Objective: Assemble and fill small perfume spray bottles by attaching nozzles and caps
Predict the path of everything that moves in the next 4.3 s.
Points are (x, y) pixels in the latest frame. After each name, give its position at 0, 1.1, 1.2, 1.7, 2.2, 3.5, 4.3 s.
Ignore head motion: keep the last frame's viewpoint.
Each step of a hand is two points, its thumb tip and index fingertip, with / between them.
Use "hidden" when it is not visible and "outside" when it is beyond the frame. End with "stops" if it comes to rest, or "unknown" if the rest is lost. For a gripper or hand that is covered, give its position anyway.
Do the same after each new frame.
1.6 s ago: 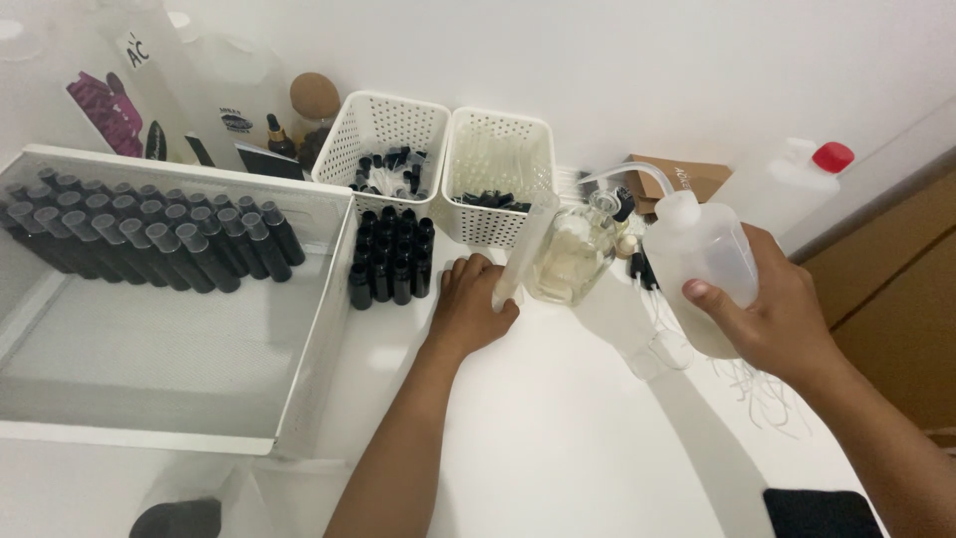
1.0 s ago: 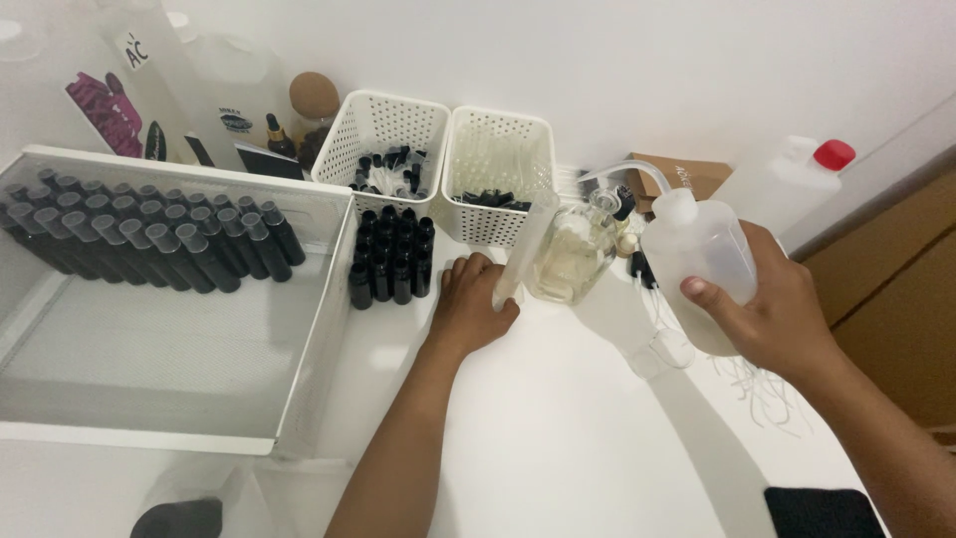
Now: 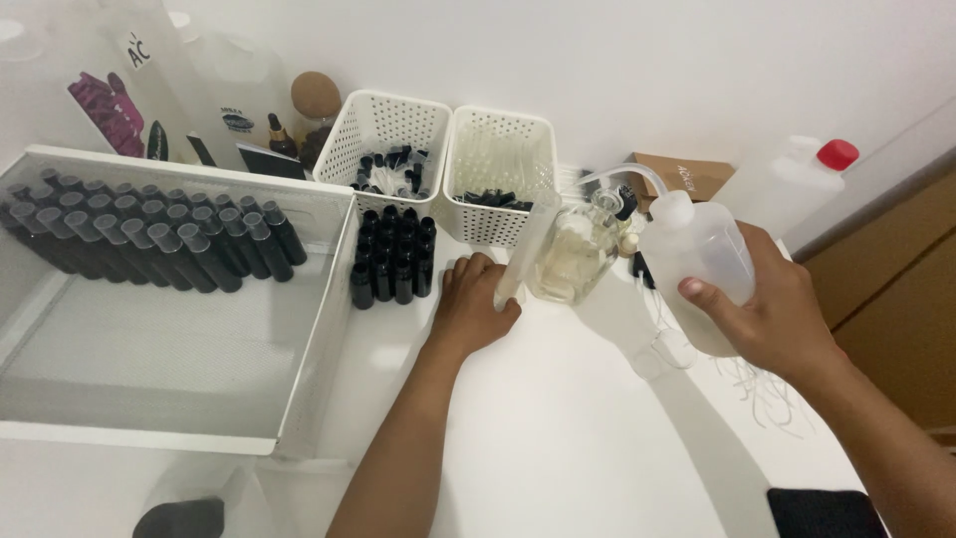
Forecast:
plastic squeeze wash bottle: (698, 271) (694, 272) (693, 272) (714, 231) (658, 240) (664, 216) (664, 216)
clear graduated cylinder: (526, 251) (525, 250) (525, 250) (546, 249) stops
small glass beaker: (663, 356) (663, 356) (663, 356) (663, 356) (663, 356) (586, 279) (506, 206)
left hand: (512, 303)/(506, 281) (512, 303)/(505, 281) (512, 303)/(507, 283) (489, 277)/(500, 257) (481, 259)/(486, 255) (625, 315)/(607, 254) (543, 230)/(505, 176)
right hand: (692, 283)/(720, 227) (689, 282)/(716, 226) (687, 282)/(715, 223) (701, 241)/(739, 207) (645, 259)/(668, 218) (618, 301)/(631, 224) (582, 230)/(568, 221)

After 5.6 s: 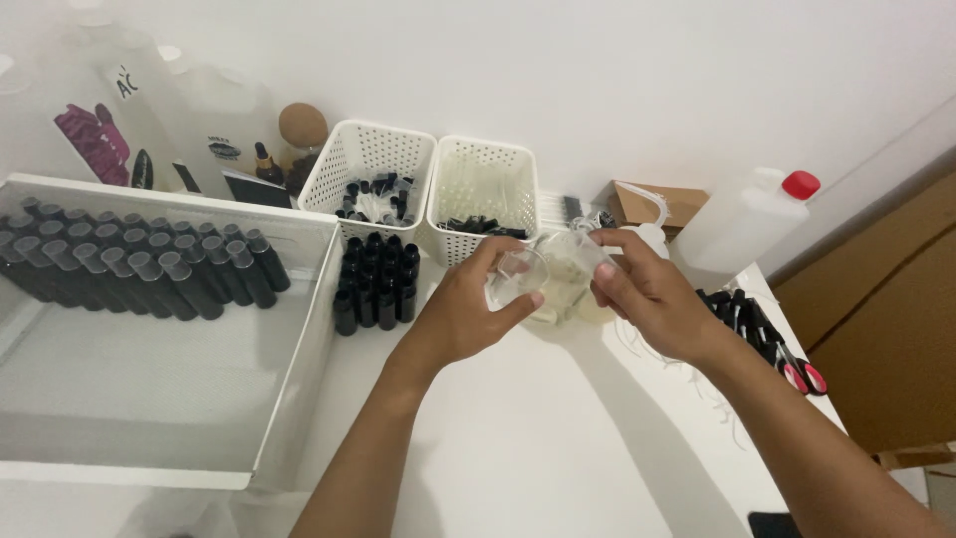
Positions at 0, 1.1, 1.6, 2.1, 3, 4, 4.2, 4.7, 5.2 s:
clear graduated cylinder: (595, 262) (567, 274) (563, 271) (562, 264) (552, 258) (551, 253) stops
small glass beaker: (517, 278) (509, 287) (508, 285) (503, 280) stops
left hand: (539, 300)/(524, 256) (532, 307)/(522, 264) (533, 309)/(521, 265) (523, 305)/(512, 261) (522, 303)/(509, 259) (517, 305)/(505, 264) stops
right hand: (607, 265)/(585, 243) (586, 276)/(558, 251) (583, 274)/(558, 253) (582, 268)/(558, 245) (575, 262)/(552, 240) (578, 258)/(553, 237) stops

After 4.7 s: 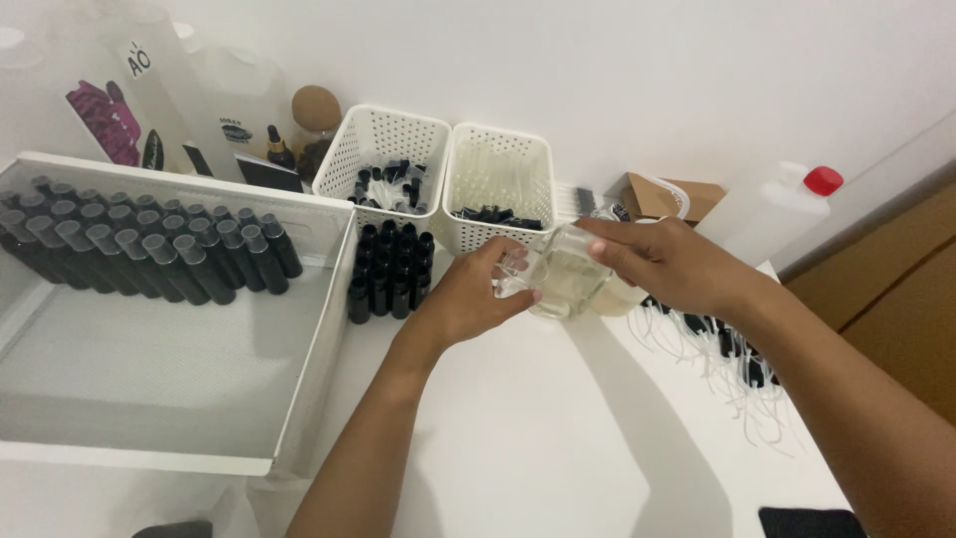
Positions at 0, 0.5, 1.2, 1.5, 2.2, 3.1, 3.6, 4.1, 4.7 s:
clear graduated cylinder: (583, 242) (581, 240) (581, 242) (581, 242) (580, 240) (562, 262) (558, 276) (546, 275) (520, 258)
small glass beaker: (515, 269) (516, 272) (517, 271) (517, 271) (516, 271) (518, 273) (516, 276) (471, 224) (475, 227)
left hand: (537, 295)/(524, 255) (537, 297)/(525, 254) (538, 296)/(524, 253) (538, 296)/(524, 254) (538, 296)/(524, 254) (540, 296)/(529, 251) (533, 300)/(533, 251) (492, 248)/(476, 201) (496, 250)/(479, 203)
right hand: (604, 245)/(579, 225) (602, 245)/(577, 220) (599, 243)/(576, 221) (600, 247)/(576, 223) (598, 245)/(573, 220) (571, 266)/(555, 248) (573, 274)/(556, 264) (543, 269)/(551, 247) (526, 244)/(541, 211)

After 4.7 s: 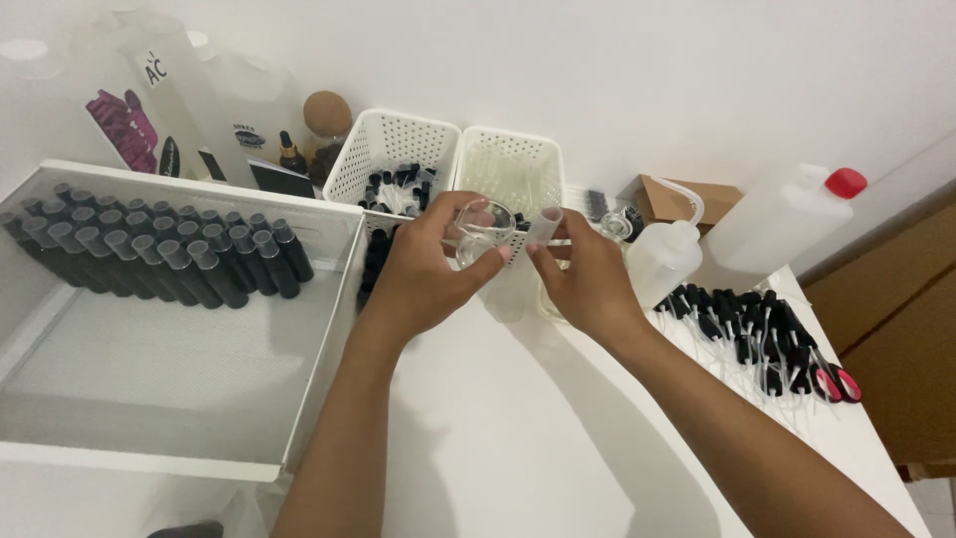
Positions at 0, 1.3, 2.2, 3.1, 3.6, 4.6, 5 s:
clear graduated cylinder: (527, 263) (542, 279) (542, 279) (542, 279) (542, 279) hidden hidden
small glass beaker: (481, 233) (619, 300) (629, 323) (622, 309) (633, 287) (629, 193) (624, 190)
small black perfume bottle: hidden hidden hidden (532, 248) (538, 231) (574, 232) (573, 231)
left hand: (503, 257)/(485, 209) (354, 297)/(367, 288) (410, 317)/(411, 322) (542, 257)/(527, 234) (541, 215)/(545, 193) (576, 240)/(588, 207) (574, 236)/(586, 205)
right hand: (533, 250)/(549, 215) (600, 333)/(630, 282) (609, 362)/(635, 303) (608, 345)/(627, 286) (619, 318)/(634, 261) (626, 230)/(641, 158) (624, 223)/(629, 151)

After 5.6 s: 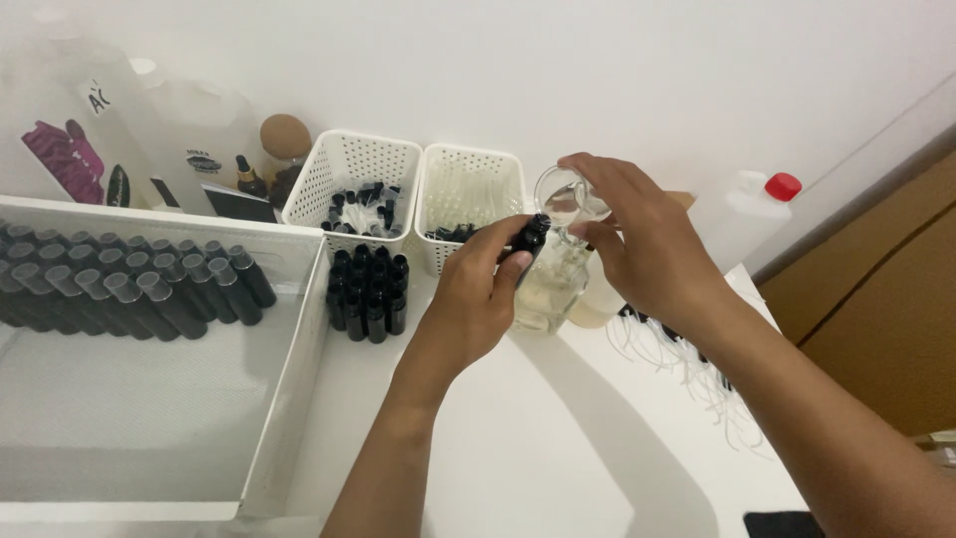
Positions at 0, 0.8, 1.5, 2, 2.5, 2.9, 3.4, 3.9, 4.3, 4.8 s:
small glass beaker: (569, 197) (561, 193) (554, 189) (553, 188) (548, 187) (536, 186) (520, 189) (517, 191) (563, 194) (646, 386)
small black perfume bottle: (527, 241) (523, 238) (522, 236) (521, 235) (520, 236) (516, 234) (509, 235) (509, 237) (514, 233) (491, 231)
left hand: (525, 248)/(533, 214) (519, 247)/(527, 211) (515, 246)/(523, 211) (516, 246)/(521, 212) (514, 247)/(523, 212) (510, 244)/(519, 210) (507, 247)/(516, 212) (504, 246)/(518, 218) (511, 247)/(520, 211) (492, 237)/(484, 202)
right hand: (579, 225)/(565, 160) (575, 216)/(555, 154) (570, 216)/(548, 153) (573, 213)/(547, 151) (568, 214)/(540, 155) (566, 207)/(534, 151) (569, 201)/(532, 153) (594, 196)/(524, 162) (627, 195)/(569, 168) (623, 409)/(640, 366)

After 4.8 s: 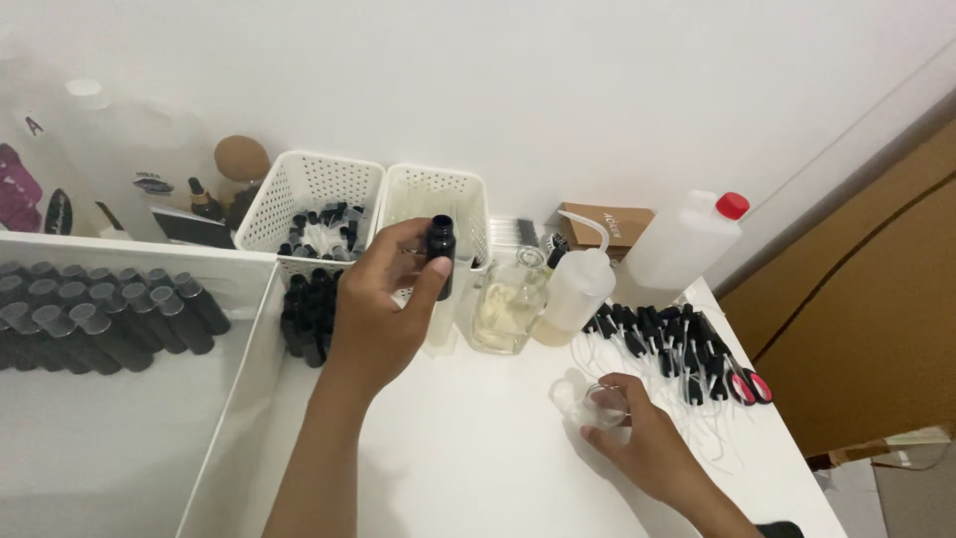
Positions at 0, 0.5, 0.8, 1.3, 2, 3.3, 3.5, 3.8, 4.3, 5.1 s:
small black perfume bottle: (439, 257) (433, 255) (438, 257) (447, 261) (448, 269) (482, 291) (475, 303) (478, 300) (483, 292) (497, 300)
black spray nozzle with dip tube: hidden hidden (673, 290) (643, 274) (581, 239) (522, 266) (498, 261) (499, 259) (497, 249) (507, 243)
left hand: (439, 264)/(432, 228) (433, 264)/(421, 231) (441, 266)/(432, 233) (453, 273)/(452, 236) (458, 275)/(463, 237) (500, 283)/(513, 291) (474, 271)/(496, 275) (475, 269)/(494, 295) (475, 268)/(499, 288) (492, 276)/(509, 303)
right hand: (585, 429)/(601, 385) (641, 329)/(661, 316) (668, 300)/(672, 279) (646, 282)/(656, 272) (582, 252)/(584, 219) (514, 282)/(515, 278) (511, 275)/(477, 245) (507, 277)/(484, 240) (503, 260)/(475, 250) (509, 259)/(487, 256)

